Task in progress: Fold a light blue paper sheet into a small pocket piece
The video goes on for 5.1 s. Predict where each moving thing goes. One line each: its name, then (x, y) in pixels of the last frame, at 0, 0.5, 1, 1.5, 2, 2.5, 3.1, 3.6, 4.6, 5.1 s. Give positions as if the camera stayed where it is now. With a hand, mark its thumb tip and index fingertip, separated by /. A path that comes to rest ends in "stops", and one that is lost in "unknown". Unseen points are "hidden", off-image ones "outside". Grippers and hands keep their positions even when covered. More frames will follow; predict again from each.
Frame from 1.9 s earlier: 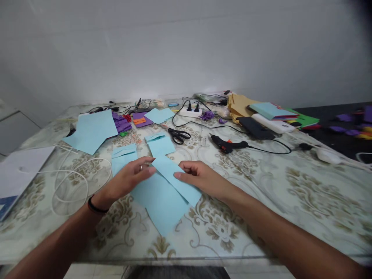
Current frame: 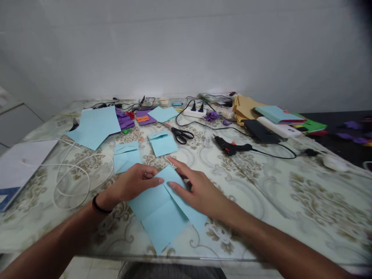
light blue paper sheet: (164, 207) (164, 206) (163, 203) (160, 195) (159, 197) (156, 190) (163, 211) (163, 221) (161, 207) (159, 199)
left hand: (164, 179)/(155, 187) (164, 178)/(153, 187) (162, 176)/(153, 184) (159, 170)/(149, 178) (162, 175)/(159, 178) (158, 169)/(153, 173) (166, 182)/(157, 191) (169, 189)/(159, 197) (164, 179)/(160, 187) (162, 176)/(159, 183)
right hand: (170, 183)/(166, 161) (171, 175)/(179, 184) (169, 182)/(175, 183) (170, 184)/(178, 184) (171, 185)/(175, 184) (174, 182)/(177, 181) (169, 180)/(173, 184) (167, 183)/(178, 188) (167, 188)/(178, 189) (169, 182)/(180, 186)

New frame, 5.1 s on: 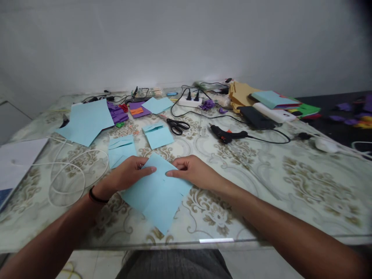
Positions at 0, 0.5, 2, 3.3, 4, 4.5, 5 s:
light blue paper sheet: (156, 191) (161, 192) (165, 211) (168, 211) (161, 198) (165, 212) (178, 196)
right hand: (164, 174)/(176, 177) (168, 169)/(173, 173) (166, 178)/(169, 182) (168, 177)/(166, 179) (175, 167)/(176, 167) (171, 179)/(169, 179) (179, 168)/(177, 169)

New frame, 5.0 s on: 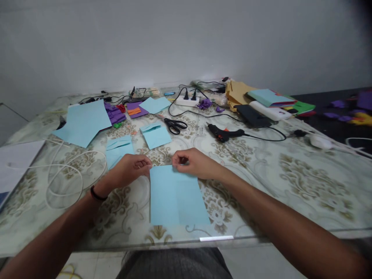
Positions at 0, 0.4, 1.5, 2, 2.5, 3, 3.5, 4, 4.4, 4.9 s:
light blue paper sheet: (176, 196) (158, 185) (158, 216) (149, 198) (157, 195) (163, 206) (167, 189) (172, 206) (173, 204) (161, 191)
left hand: (154, 166)/(151, 169) (153, 163)/(150, 158) (159, 176)/(160, 176) (150, 163)/(148, 167) (151, 163)/(148, 167) (158, 178)/(160, 181) (147, 163)/(143, 167) (159, 189)/(152, 187) (164, 188)/(163, 181) (154, 175)/(159, 161)
right hand: (177, 168)/(175, 168) (172, 164)/(175, 165) (166, 180)/(166, 179) (168, 173)/(168, 174) (169, 163)/(168, 163) (165, 178)/(162, 180) (172, 161)/(173, 163) (165, 171)/(167, 172) (163, 169)/(168, 170) (179, 167)/(167, 169)

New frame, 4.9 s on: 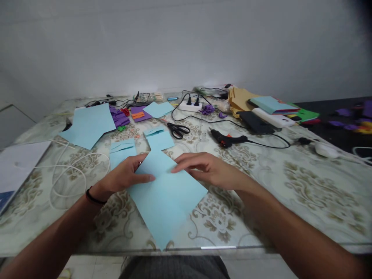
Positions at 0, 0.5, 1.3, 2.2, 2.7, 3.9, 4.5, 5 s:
light blue paper sheet: (164, 195) (164, 193) (160, 191) (157, 188) (157, 193) (159, 196) (161, 197) (160, 189)
left hand: (158, 178)/(162, 165) (159, 181)/(159, 172) (166, 187)/(160, 189) (159, 170)/(152, 176) (157, 167)/(158, 159) (157, 169)/(159, 163) (159, 171)/(163, 165) (156, 166)/(158, 161)
right hand: (183, 172)/(170, 173) (183, 213)/(171, 201) (166, 187)/(178, 180) (165, 180)/(178, 183) (165, 183)/(180, 186) (168, 172)/(179, 179) (170, 166)/(182, 182) (167, 171)/(179, 184)

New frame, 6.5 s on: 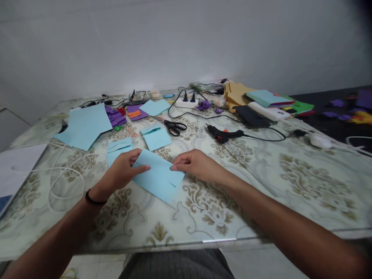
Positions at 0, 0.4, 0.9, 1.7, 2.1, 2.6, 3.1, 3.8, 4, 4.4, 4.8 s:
light blue paper sheet: (158, 177) (154, 171) (166, 189) (162, 188) (165, 196) (158, 186) (163, 193) (174, 160) (168, 164) (158, 175) (162, 181)
left hand: (153, 168)/(146, 165) (150, 163)/(143, 160) (160, 177)/(160, 165) (156, 171)/(153, 174) (161, 178)/(160, 180) (153, 170)/(152, 173) (159, 175)/(159, 178) (142, 152)/(139, 154) (150, 158)/(150, 153) (154, 164)/(153, 166) (156, 164)/(150, 176)
right hand: (168, 170)/(173, 171) (174, 164)/(176, 166) (166, 171)/(168, 174) (177, 167)/(176, 167) (167, 177)/(165, 179) (182, 168)/(179, 169) (166, 177)/(164, 179) (181, 151)/(182, 153) (177, 149)/(179, 152) (167, 166)/(172, 167) (166, 164)/(170, 166)

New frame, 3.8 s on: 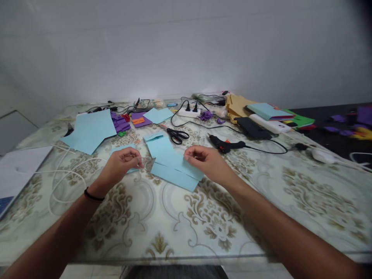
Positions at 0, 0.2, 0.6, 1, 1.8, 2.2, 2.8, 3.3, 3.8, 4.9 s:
light blue paper sheet: (177, 168) (171, 172) (161, 182) (164, 189) (170, 216) (159, 190) (162, 191) (163, 205) (170, 199) (168, 175)
left hand: (145, 159)/(142, 160) (154, 165)/(153, 160) (157, 171)/(155, 173) (159, 172)/(152, 183) (163, 181)/(161, 189) (149, 164)/(148, 170) (154, 167)/(153, 173) (161, 184)/(163, 186) (153, 179)/(152, 181) (159, 173)/(151, 155)
right hand: (183, 160)/(185, 162) (180, 158)/(182, 160) (170, 173)/(175, 175) (169, 172)/(172, 174) (169, 187)/(168, 186) (175, 180)/(174, 179) (174, 172)/(174, 172) (170, 189)/(168, 190) (176, 184)/(174, 185) (182, 161)/(178, 165)

